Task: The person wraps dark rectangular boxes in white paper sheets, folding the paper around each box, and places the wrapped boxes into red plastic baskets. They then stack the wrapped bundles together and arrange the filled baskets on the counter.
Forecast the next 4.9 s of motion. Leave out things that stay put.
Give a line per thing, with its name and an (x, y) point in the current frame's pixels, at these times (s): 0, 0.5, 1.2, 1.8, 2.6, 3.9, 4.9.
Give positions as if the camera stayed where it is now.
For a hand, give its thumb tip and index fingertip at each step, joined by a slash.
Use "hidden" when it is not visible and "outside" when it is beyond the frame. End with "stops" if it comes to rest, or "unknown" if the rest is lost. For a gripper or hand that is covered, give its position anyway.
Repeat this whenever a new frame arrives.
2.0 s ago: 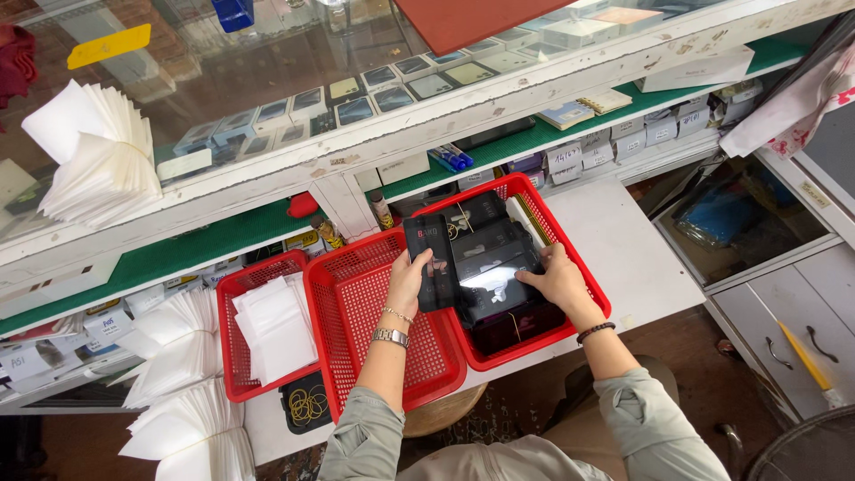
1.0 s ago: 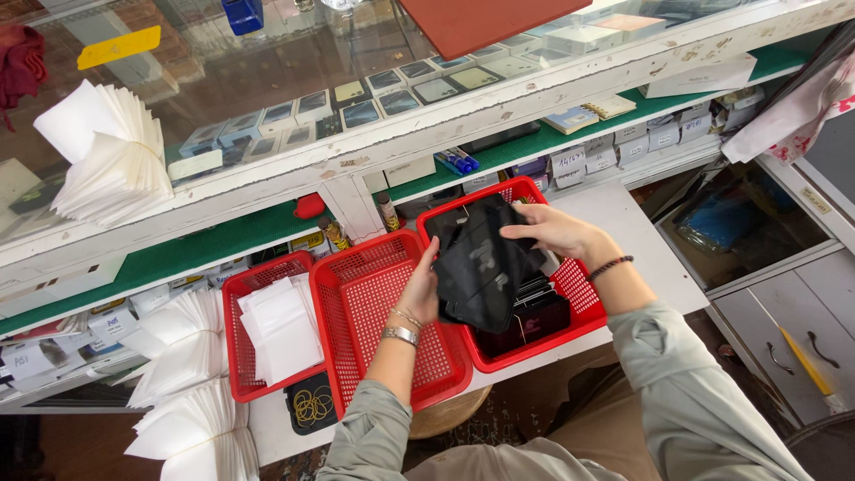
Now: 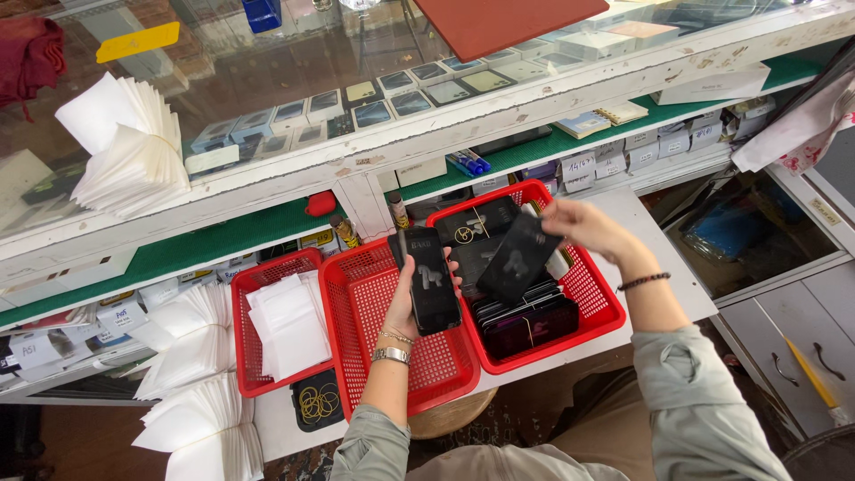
stack of black screen protector packs: (429, 279) (435, 287) (415, 283) (404, 285) (417, 288) (383, 287) (373, 272)
black screen protector pack: (518, 257) (497, 262) (490, 260) stops
left hand: (408, 254)/(448, 251) (432, 272)/(460, 260) (407, 266)/(433, 255) (393, 269)/(419, 256) (413, 269)/(438, 266) (372, 246)/(363, 234) (367, 256)/(383, 235)
right hand: (545, 225)/(542, 225) (510, 218)/(526, 214) (515, 249)/(541, 238) (511, 240)/(531, 222) (425, 238)/(426, 212) (410, 292)/(403, 272) (443, 253)/(422, 263)

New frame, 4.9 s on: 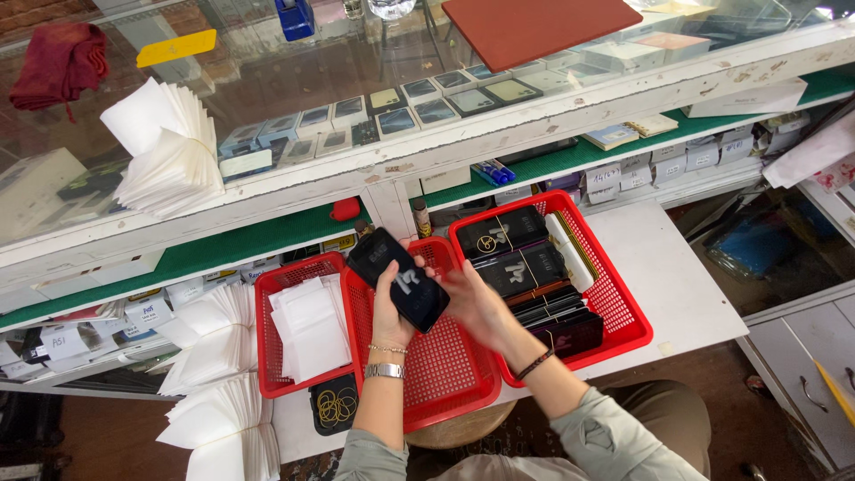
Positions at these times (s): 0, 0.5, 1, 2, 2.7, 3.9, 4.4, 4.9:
stack of black screen protector packs: (399, 279) (426, 298) (431, 279) (431, 322) (481, 293) (547, 302) (536, 312) (546, 305)
left hand: (395, 263)/(410, 243) (408, 271)/(447, 267) (412, 254)/(453, 253) (451, 309)/(437, 274) (490, 266)/(509, 303) (534, 324)/(526, 295) (525, 321)/(524, 293) (422, 288)/(413, 272)
right hand: (469, 263)/(446, 272) (478, 240)/(485, 235) (459, 246)/(458, 250) (434, 270)/(429, 285) (529, 259)/(512, 247) (575, 278)/(570, 278) (549, 295)/(571, 253) (431, 278)/(429, 259)

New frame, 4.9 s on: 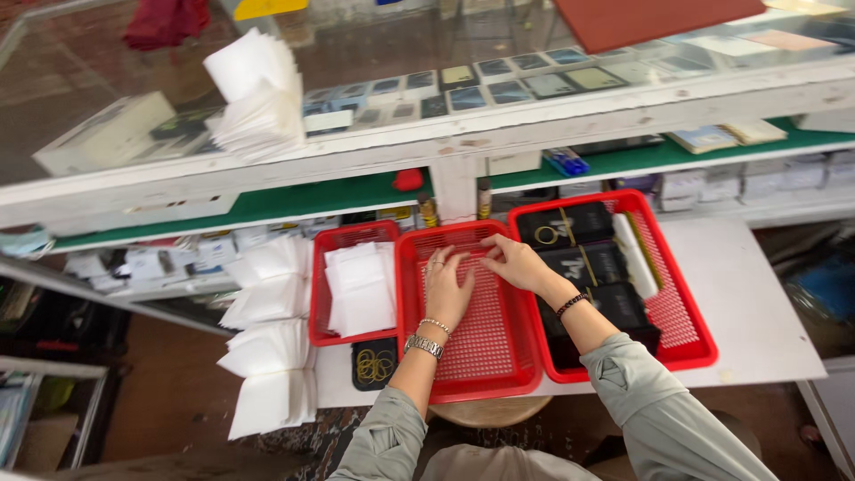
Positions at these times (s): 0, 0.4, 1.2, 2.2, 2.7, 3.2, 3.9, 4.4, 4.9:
stack of white paper sleeves: (361, 287) (358, 283) (357, 281) (381, 247) (435, 282) (452, 286) (452, 288) (454, 292) (452, 285)
left hand: (471, 270)/(464, 253) (360, 271)/(317, 276) (374, 274)/(331, 280) (385, 250)/(383, 240) (370, 283)/(331, 285) (368, 280)/(353, 278) (405, 264)/(400, 247) (418, 273)/(393, 252) (466, 314)/(443, 274)
right hand: (482, 262)/(483, 243) (427, 273)/(429, 262) (426, 287)/(428, 278) (403, 252)/(417, 224) (446, 317)/(456, 267) (449, 289)/(455, 265) (461, 309)/(475, 249) (450, 303)/(473, 259) (455, 300)/(479, 233)

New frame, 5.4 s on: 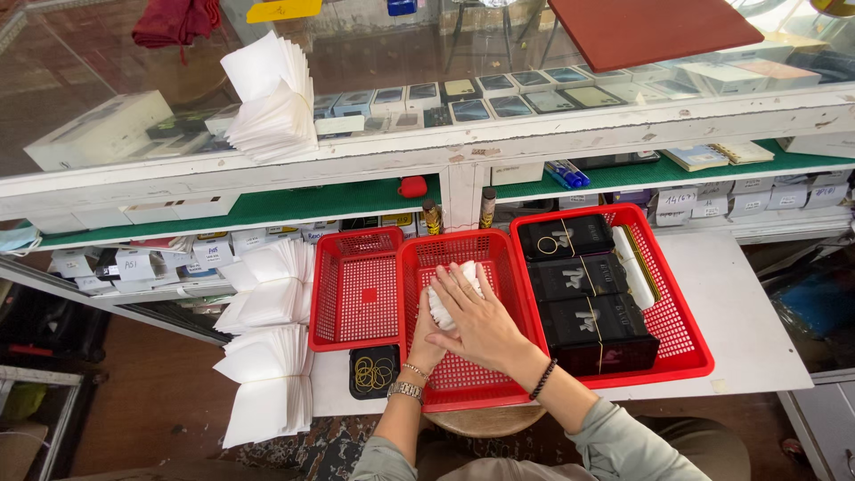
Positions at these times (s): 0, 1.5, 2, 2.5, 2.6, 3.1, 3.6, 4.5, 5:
stack of white paper sleeves: (454, 294) (459, 278) (452, 276) (451, 286) (451, 285) (447, 290) (465, 289) (478, 269) (474, 254)
left hand: (470, 321)/(435, 283) (465, 257)/(463, 250) (459, 272)/(456, 271) (456, 282)/(457, 272) (456, 279)/(460, 269) (453, 286)/(458, 269) (483, 294)/(483, 265) (494, 273)/(449, 234) (471, 246)/(467, 250)
right hand: (426, 335)/(435, 274) (478, 293)/(488, 272) (547, 237)/(553, 226) (506, 240)/(511, 236) (490, 248)/(494, 244) (528, 213)/(495, 229) (480, 316)/(461, 287) (496, 245)/(515, 230) (485, 238)/(521, 205)

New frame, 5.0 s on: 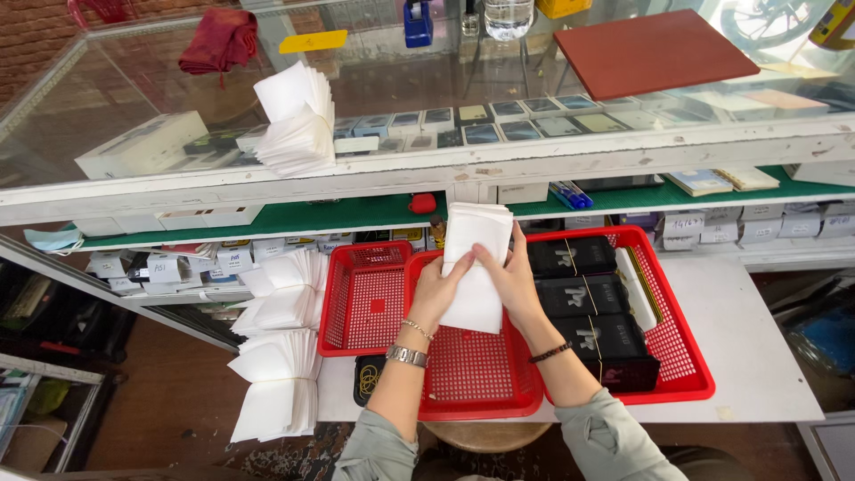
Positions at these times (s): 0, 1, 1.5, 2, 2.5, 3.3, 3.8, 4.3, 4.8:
stack of white paper sleeves: (474, 267) (360, 125) (368, 113) (368, 113) (368, 113) (368, 113) (368, 113) (396, 55) (308, 87)
thick banded bundle of white sleeves: (275, 382) (275, 382) (275, 382) (275, 382) (278, 371) (179, 135) (229, 116) (247, 107) (247, 104)
left hand: (467, 257)/(464, 261) (307, 156)/(299, 122) (203, 188)/(205, 185) (238, 334)/(221, 350) (277, 358)/(294, 367) (153, 128)/(187, 128) (129, 121)/(160, 114) (205, 130)/(200, 131) (183, 164)/(157, 153)
right hand: (479, 249)/(516, 221) (344, 140)/(368, 94) (367, 144)/(376, 124) (321, 330)/(323, 333) (282, 374)/(299, 365) (247, 263)/(245, 214) (379, 118)/(409, 128) (382, 78)/(409, 55) (300, 87)/(333, 59)

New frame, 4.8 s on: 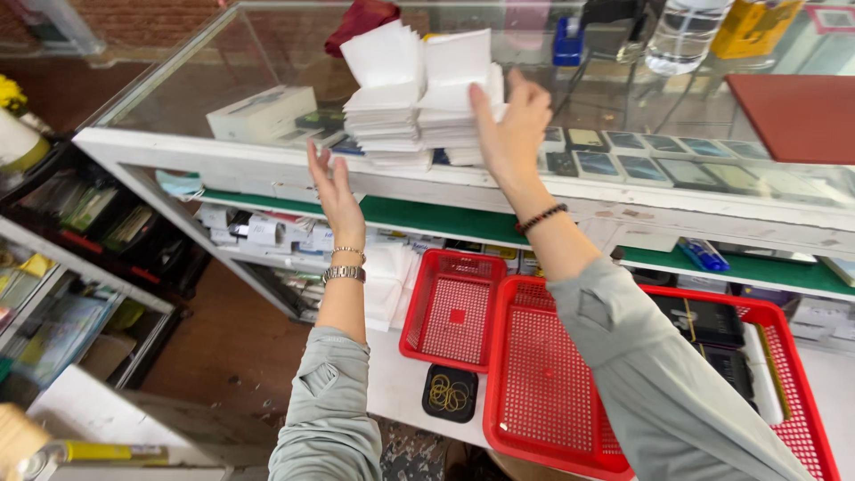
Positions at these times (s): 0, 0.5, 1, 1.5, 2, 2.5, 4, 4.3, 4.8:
large banded bundle of white sleeves: (387, 289) (387, 289) (387, 289) (387, 289) (387, 289) (375, 290) (439, 268) (484, 213) (638, 100)
thin banded bundle of white sleeves: (379, 279) (370, 279) (359, 268) (311, 256) (363, 260) (373, 258) (574, 121) (569, 111) (569, 111)
left hand: (334, 152)/(307, 133) (368, 262)/(344, 270) (342, 252)/(322, 265) (316, 260)/(312, 262) (371, 269)/(366, 269) (360, 250)/(388, 270) (413, 267)/(441, 257) (454, 202)/(478, 200) (617, 95)/(581, 98)
right hand: (473, 92)/(513, 68) (435, 241)/(432, 246) (391, 280)/(389, 269) (371, 307)/(376, 284) (383, 270)/(391, 256) (377, 288)/(383, 267) (554, 125)/(589, 102) (598, 130)/(601, 112) (689, 136)/(678, 86)

